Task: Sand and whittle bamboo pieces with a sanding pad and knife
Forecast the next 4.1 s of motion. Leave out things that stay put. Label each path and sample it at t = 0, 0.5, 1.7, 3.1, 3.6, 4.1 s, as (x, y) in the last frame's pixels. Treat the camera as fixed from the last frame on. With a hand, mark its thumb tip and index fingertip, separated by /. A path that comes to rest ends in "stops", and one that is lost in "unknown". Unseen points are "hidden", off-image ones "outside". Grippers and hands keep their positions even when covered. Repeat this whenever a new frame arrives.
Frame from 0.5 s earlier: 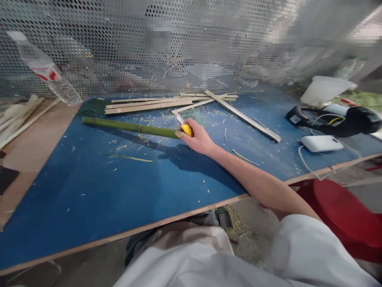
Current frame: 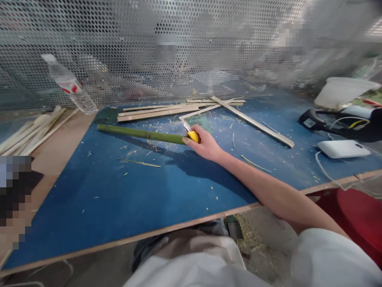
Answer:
green split bamboo piece: (145, 135) (144, 134) (141, 128) (138, 130) (138, 125) (142, 130)
right hand: (184, 140)/(189, 138) (184, 140)/(189, 139) (191, 135)/(192, 134) (189, 141)/(191, 138) (185, 146)/(189, 143) (188, 141)/(194, 141)

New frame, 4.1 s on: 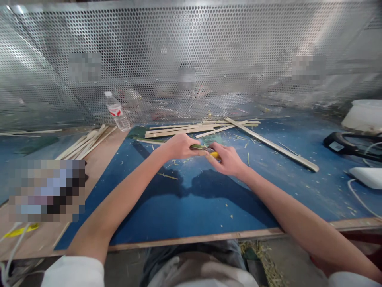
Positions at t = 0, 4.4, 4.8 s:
green split bamboo piece: (168, 144) (163, 152) (161, 148)
yellow utility knife: (215, 155) (216, 181) (216, 181)
left hand: (207, 155)/(191, 154) (202, 165)/(191, 163) (203, 163)/(193, 159)

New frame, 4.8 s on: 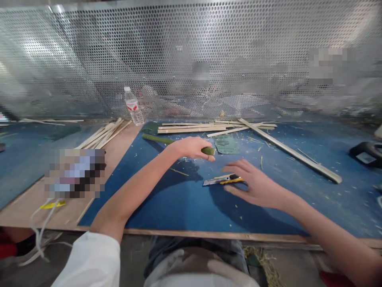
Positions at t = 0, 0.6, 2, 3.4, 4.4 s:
yellow utility knife: (227, 179) (230, 149) (225, 156) (233, 162) (230, 160)
left hand: (215, 161)/(204, 156) (213, 149)/(200, 149) (220, 155)/(206, 151) (224, 167)/(209, 155) (222, 162)/(207, 152)
right hand: (226, 188)/(219, 173) (224, 153)/(222, 148) (216, 158)/(220, 157) (221, 163)/(231, 166) (219, 160)/(230, 163)

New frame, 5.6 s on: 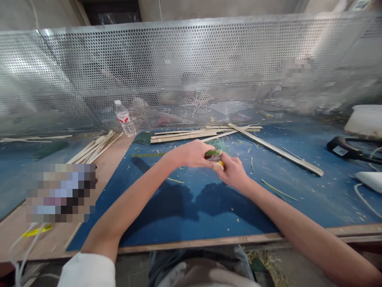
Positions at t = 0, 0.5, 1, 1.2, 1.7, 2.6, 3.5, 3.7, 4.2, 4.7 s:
green split bamboo piece: (173, 155) (175, 150) (177, 170) (162, 192) (154, 219) (153, 220) (154, 218) stops
yellow utility knife: (221, 162) (223, 154) (222, 149) (212, 153) (197, 161) (199, 164) stops
left hand: (220, 168)/(205, 160) (212, 158)/(204, 151) (212, 158)/(211, 153) (207, 161)/(208, 158) (195, 163)/(193, 166) (199, 161)/(189, 170) (203, 164)/(190, 172) (203, 164)/(190, 173) (202, 165)/(192, 173) (203, 165)/(189, 175)
right hand: (213, 163)/(219, 166) (216, 152)/(222, 158) (217, 147)/(220, 152) (208, 153)/(212, 156) (195, 161)/(197, 163) (196, 164)/(199, 167) (199, 163)/(200, 167) (199, 164)/(199, 168) (200, 163)/(204, 166) (199, 164)/(199, 169)

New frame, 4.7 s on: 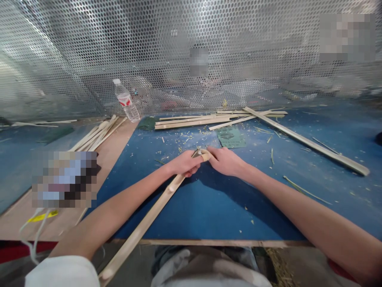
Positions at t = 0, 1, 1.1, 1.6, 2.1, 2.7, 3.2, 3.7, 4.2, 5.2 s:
left hand: (213, 157)/(196, 166) (211, 155)/(199, 162) (211, 154)/(199, 162) (213, 154)/(197, 165) (212, 153)/(197, 164) (210, 154)/(199, 162) (213, 156)/(199, 166) (213, 155)/(198, 166) (212, 157)/(198, 166) (205, 156)/(199, 162)

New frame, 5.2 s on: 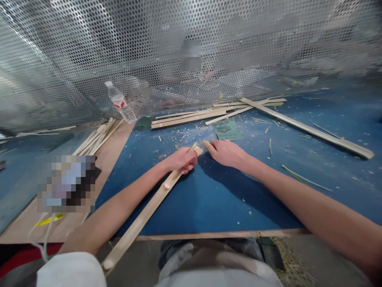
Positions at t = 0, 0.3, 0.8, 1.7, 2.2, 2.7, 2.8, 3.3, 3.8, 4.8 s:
green split bamboo piece: (153, 205) (153, 204) (208, 93) (170, 137) (171, 139) (168, 139) (169, 139) (168, 137) (165, 137) (164, 143)
yellow utility knife: (209, 145) (211, 146) (221, 128) (231, 147) (231, 146) (230, 145) (237, 134) (230, 146) (230, 141) (234, 137)
left hand: (201, 152)/(196, 158) (202, 147)/(200, 154) (294, 60)/(262, 87) (210, 151)/(202, 145) (221, 158)/(203, 144) (220, 149)/(202, 143) (219, 140)/(201, 141) (222, 156)/(198, 141) (219, 153)/(200, 136) (213, 144)/(203, 130)
right hand: (206, 145)/(208, 151) (204, 145)/(211, 151) (216, 130)/(217, 129) (219, 151)/(219, 143) (218, 152)/(220, 143) (220, 145)/(228, 146) (225, 137)/(233, 142) (217, 151)/(226, 150) (218, 144)/(228, 145) (220, 136)/(225, 134)

